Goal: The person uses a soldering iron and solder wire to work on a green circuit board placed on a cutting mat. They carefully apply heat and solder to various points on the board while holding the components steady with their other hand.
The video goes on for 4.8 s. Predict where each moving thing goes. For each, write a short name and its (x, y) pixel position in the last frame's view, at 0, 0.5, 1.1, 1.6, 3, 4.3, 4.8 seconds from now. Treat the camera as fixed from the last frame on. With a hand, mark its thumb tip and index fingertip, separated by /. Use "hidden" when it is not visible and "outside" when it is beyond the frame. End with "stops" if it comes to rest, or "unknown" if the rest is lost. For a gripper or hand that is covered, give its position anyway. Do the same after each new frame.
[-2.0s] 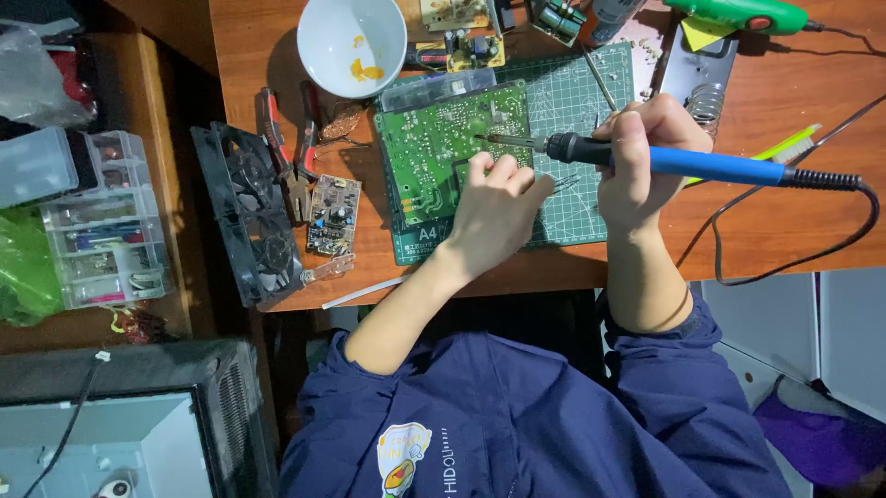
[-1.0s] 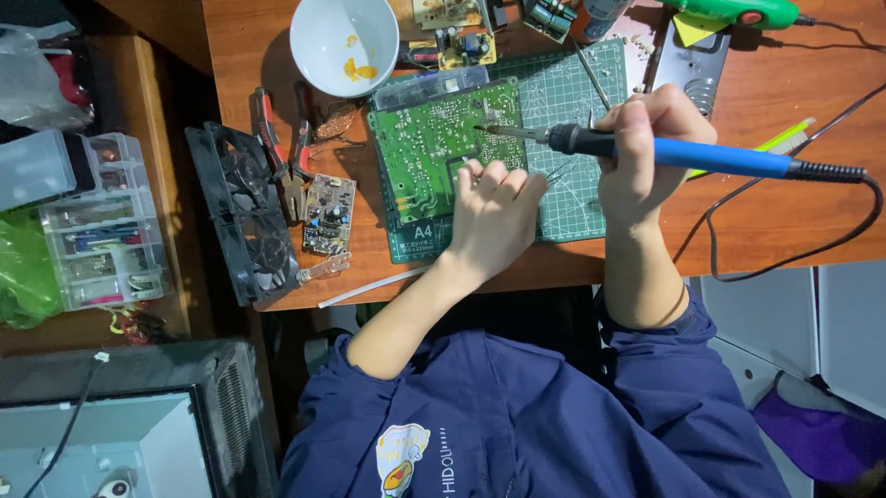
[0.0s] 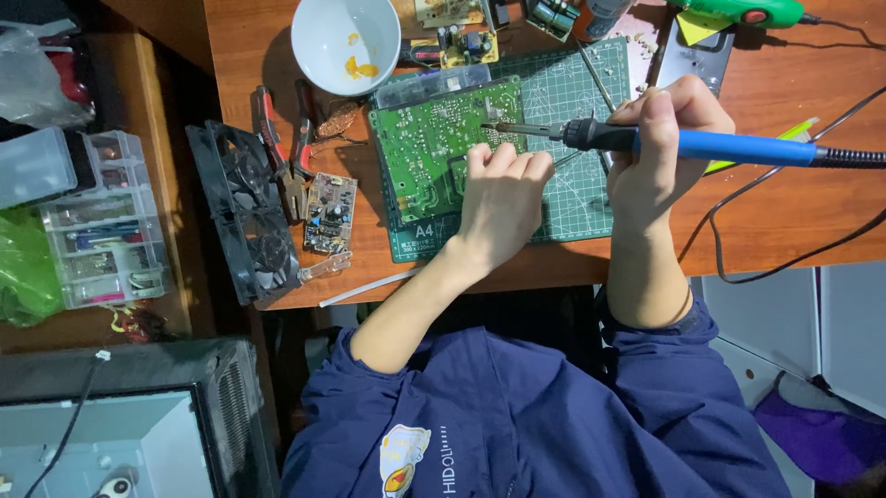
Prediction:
blue soldering iron: (687, 144) (684, 145) (681, 146) (636, 159) (621, 163) stops
black tweezers: (555, 163) (556, 160) (551, 164) (419, 187) (426, 203) stops
left hand: (515, 177)/(534, 184) (543, 154)/(544, 164) (511, 170)/(532, 177) (417, 187)/(413, 194) (421, 213)/(425, 206) (423, 205)/(421, 202) (419, 201)/(417, 201)
right hand: (659, 98)/(630, 125) (656, 101)/(626, 124) (655, 103)/(626, 127) (603, 120)/(600, 147) (587, 117)/(580, 145) stops

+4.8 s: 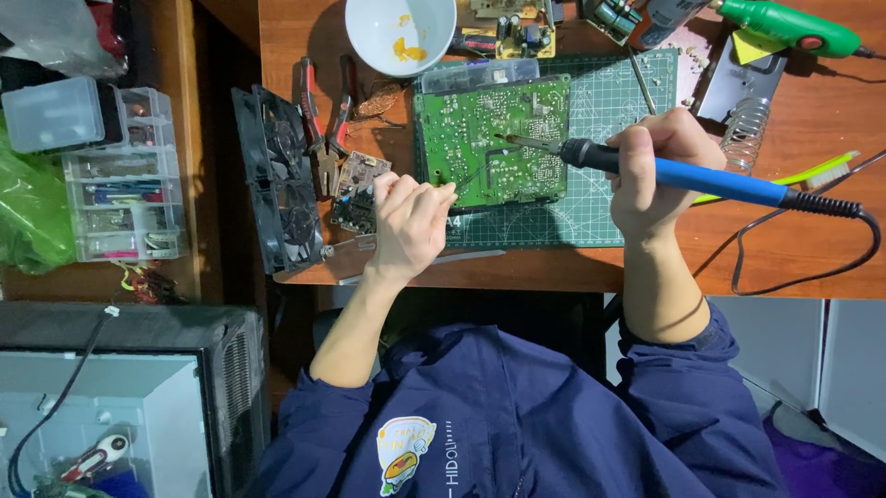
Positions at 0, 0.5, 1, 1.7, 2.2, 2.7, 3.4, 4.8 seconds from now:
blue soldering iron: (666, 172) (666, 172) (667, 171) (668, 170) (667, 170) (668, 170) (665, 170) (610, 180)
black tweezers: (457, 188) (459, 189) (453, 181) (436, 178) (452, 175) (459, 179) (443, 159) (445, 147)
left hand: (453, 192)/(451, 191) (455, 192)/(454, 191) (448, 187)/(448, 188) (434, 178)/(436, 172) (442, 182)/(450, 172) (443, 185)/(458, 178) (431, 164)/(440, 160) (436, 151)/(442, 147)
right hand: (638, 127)/(622, 150) (639, 124)/(625, 150) (642, 128)/(627, 150) (639, 129)/(623, 150) (643, 127)/(624, 146) (642, 126)/(625, 148) (638, 127)/(623, 150) (581, 133)/(582, 159)

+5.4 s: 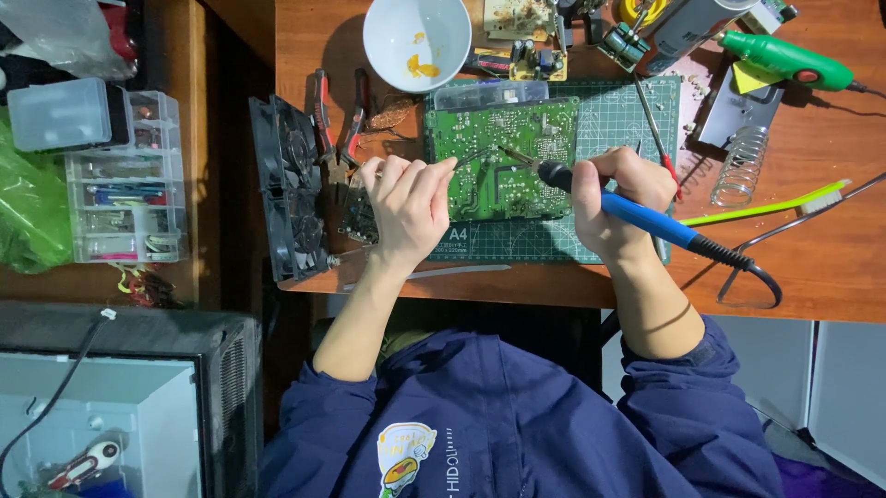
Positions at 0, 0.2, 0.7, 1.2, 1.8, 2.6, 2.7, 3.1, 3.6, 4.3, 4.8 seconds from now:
blue soldering iron: (615, 203) (615, 204) (619, 204) (607, 202) (606, 202) (605, 202) (605, 202) (608, 202) (605, 201) (599, 210) (598, 211)
right hand: (589, 158)/(586, 183) (586, 159)/(585, 182) (592, 160)/(588, 181) (580, 159)/(576, 179) (579, 160)/(576, 180) (580, 160)/(574, 179) (580, 160)/(576, 180) (582, 158)/(579, 181) (580, 157)/(578, 179) (570, 165)/(572, 188) (569, 166)/(571, 189)

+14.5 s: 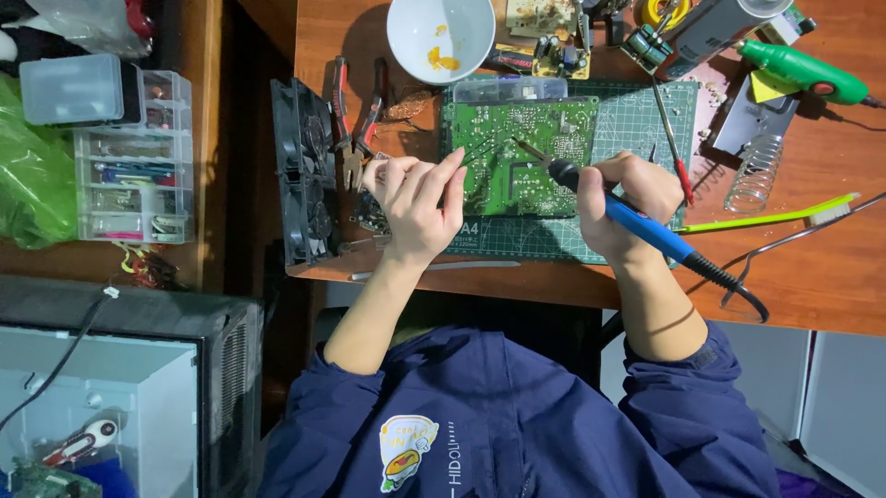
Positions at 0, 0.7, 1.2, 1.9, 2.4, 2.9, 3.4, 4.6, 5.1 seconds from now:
blue soldering iron: (616, 210) (618, 207) (643, 211) (640, 219) (642, 218) (645, 215) (651, 215) (639, 215) (640, 217)
black tweezers: (467, 159) (467, 158) (491, 194) stops
left hand: (463, 167)/(465, 153) (464, 168)/(464, 153) (489, 198)/(492, 188) (482, 201)/(498, 190) (482, 203)/(498, 194) (480, 198)/(493, 192) stops
right hand: (590, 163)/(588, 186) (594, 159)/(591, 184) (619, 160)/(608, 179) (613, 168)/(607, 181) (613, 170)/(609, 185) (620, 168)/(610, 185) (623, 167)/(618, 188) (613, 167)/(607, 190) (614, 169)/(606, 190)

